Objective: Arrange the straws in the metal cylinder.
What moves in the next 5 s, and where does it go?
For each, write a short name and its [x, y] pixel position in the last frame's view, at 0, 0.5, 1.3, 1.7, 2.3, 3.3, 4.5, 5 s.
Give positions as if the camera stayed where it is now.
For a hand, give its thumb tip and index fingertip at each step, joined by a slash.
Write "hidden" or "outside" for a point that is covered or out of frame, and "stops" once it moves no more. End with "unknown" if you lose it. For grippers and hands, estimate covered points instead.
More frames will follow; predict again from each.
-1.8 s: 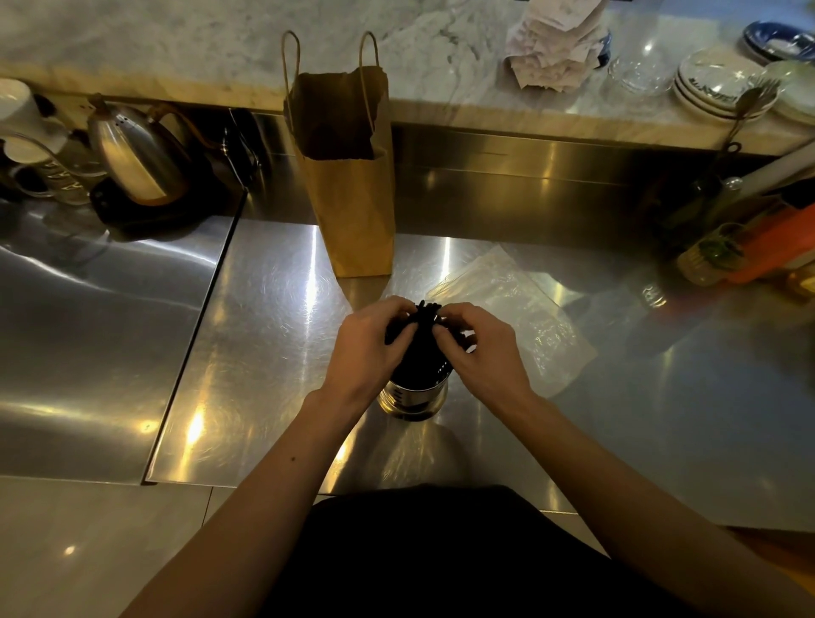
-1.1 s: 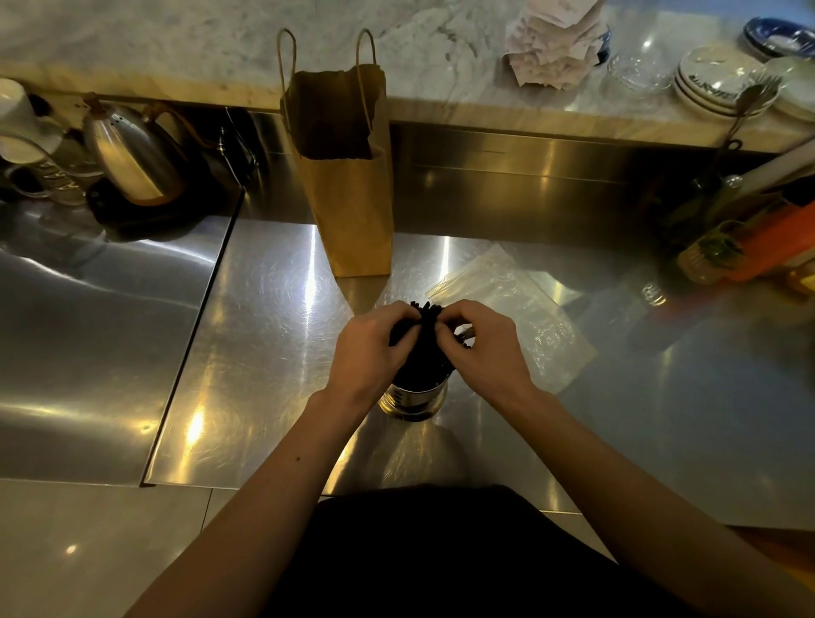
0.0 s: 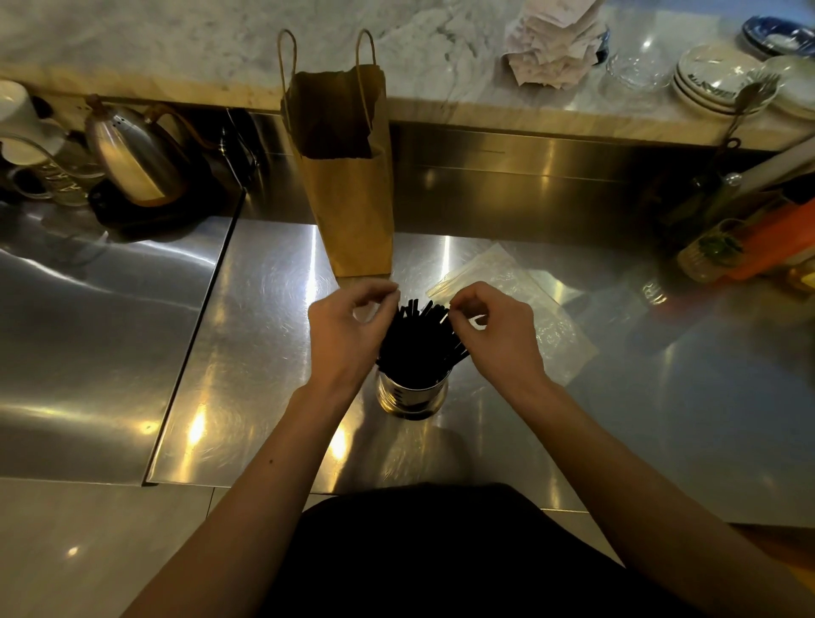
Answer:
single black straw: hidden [360, 294] [336, 260] [426, 223] [434, 200] hidden hidden hidden
single black straw: hidden [461, 312] [498, 235] [457, 217] [425, 235] hidden hidden hidden
left hand: [391, 290]/[390, 282] [318, 267]/[315, 260] [302, 320]/[307, 317] [372, 311]/[375, 295] [411, 306]/[404, 285] [418, 339]/[379, 277] [414, 356]/[406, 318] [417, 355]/[407, 318]
right hand: [454, 310]/[451, 306] [472, 287]/[479, 277] [546, 286]/[547, 291] [460, 301]/[447, 286] [431, 302]/[423, 298] [458, 330]/[476, 296] [420, 341]/[443, 294] [412, 328]/[426, 292]

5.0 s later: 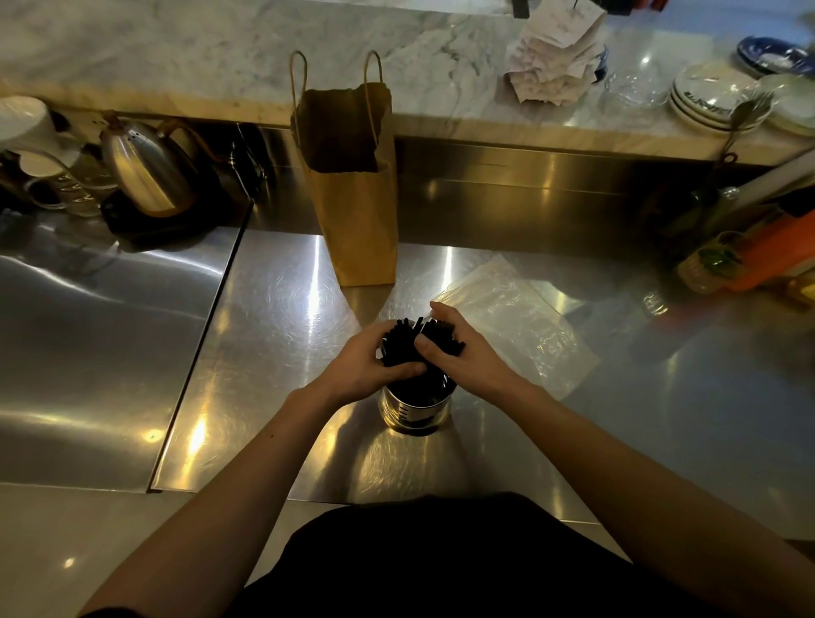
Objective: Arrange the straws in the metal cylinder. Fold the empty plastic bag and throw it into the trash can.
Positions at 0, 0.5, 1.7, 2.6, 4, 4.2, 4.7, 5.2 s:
clear plastic bag: [517, 329] [517, 329] [517, 329] [517, 334] [589, 308] [599, 311] [600, 292] [612, 307]
left hand: [421, 363]/[412, 327] [414, 355]/[400, 313] [584, 337]/[556, 311] [504, 354]/[503, 362] [530, 334]/[527, 336] [563, 350]/[540, 342] [567, 337]/[541, 309] [571, 313]/[551, 301]
right hand: [417, 337]/[430, 302] [439, 332]/[464, 300] [592, 310]/[607, 278] [558, 310]/[559, 300] [653, 312]/[649, 303] [671, 316]/[664, 308] [650, 360]/[643, 328] [664, 370]/[665, 357]

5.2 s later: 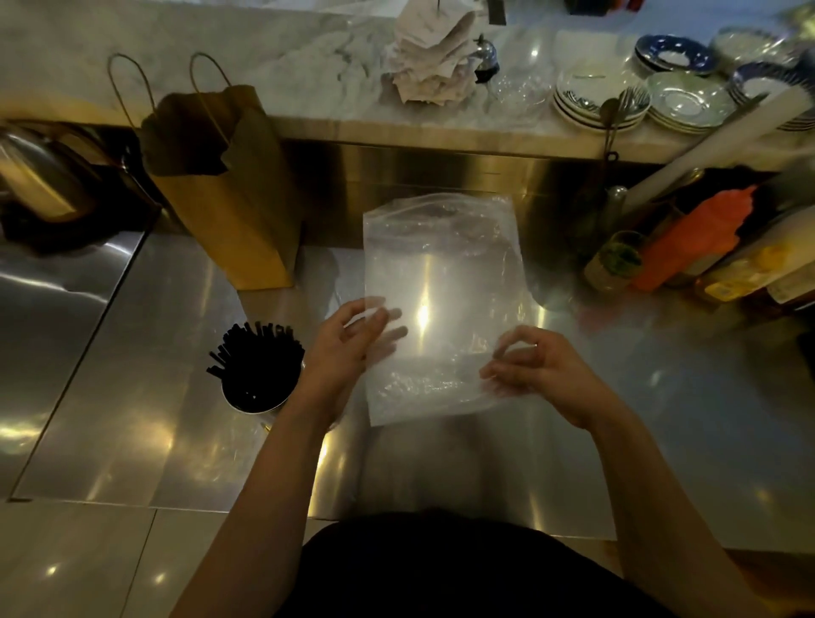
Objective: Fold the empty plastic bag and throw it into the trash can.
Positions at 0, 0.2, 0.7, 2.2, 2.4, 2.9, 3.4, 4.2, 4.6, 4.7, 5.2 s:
clear plastic bag: [446, 308] [448, 312] [451, 337] [442, 336] [438, 334] [433, 326] [414, 340] [422, 376] [398, 313] [418, 324] [414, 359]
left hand: [389, 315]/[388, 303] [397, 318]/[393, 305] [396, 308]/[390, 293] [370, 277]/[377, 282] [365, 275]/[371, 284] [397, 343]/[398, 321] [355, 351]/[373, 330] [351, 363]/[357, 327] [364, 343]/[352, 327] [379, 353]/[370, 340] [374, 352]/[384, 337]
right hand: [495, 373]/[496, 359] [502, 355]/[503, 322] [509, 283]/[510, 280] [525, 263]/[526, 258] [522, 273]/[520, 269] [543, 244]/[546, 245] [485, 336]/[473, 316] [468, 284]/[456, 287] [472, 317]/[437, 312] [444, 331]/[433, 317] [452, 346]/[435, 328]

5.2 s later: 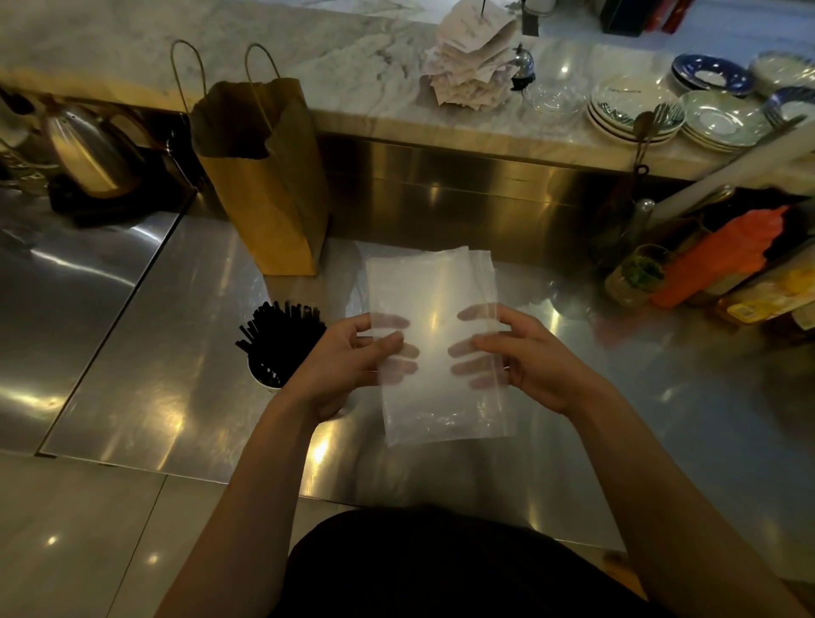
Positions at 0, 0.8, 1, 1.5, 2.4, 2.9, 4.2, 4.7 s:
clear plastic bag: [438, 345] [459, 377] [450, 370] [408, 357] [116, 435] outside outside outside
left hand: [399, 337]/[409, 324] [382, 344]/[413, 343] [392, 328]/[404, 320] [387, 361]/[389, 338] [102, 485]/[63, 444] outside outside outside
right hand: [474, 338]/[459, 320] [486, 346]/[490, 346] [489, 347]/[487, 347] [435, 356]/[430, 323] [140, 447]/[159, 360] outside outside outside

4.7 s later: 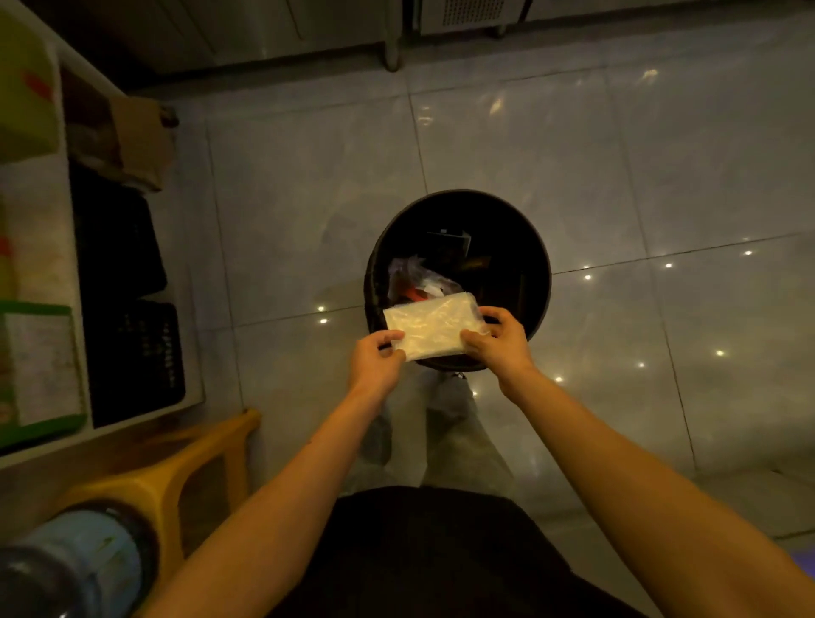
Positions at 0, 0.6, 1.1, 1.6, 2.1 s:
clear plastic bag: [434, 326] [444, 299] [444, 289] [442, 291] [442, 297]
left hand: [399, 353]/[401, 333] [424, 310]/[416, 300] [428, 299]/[418, 290] [431, 300]/[419, 284] [431, 295]/[425, 278]
right hand: [462, 335]/[477, 313] [471, 319]/[475, 303] [471, 313]/[474, 301] [461, 314]/[468, 298] [454, 303]/[472, 290]

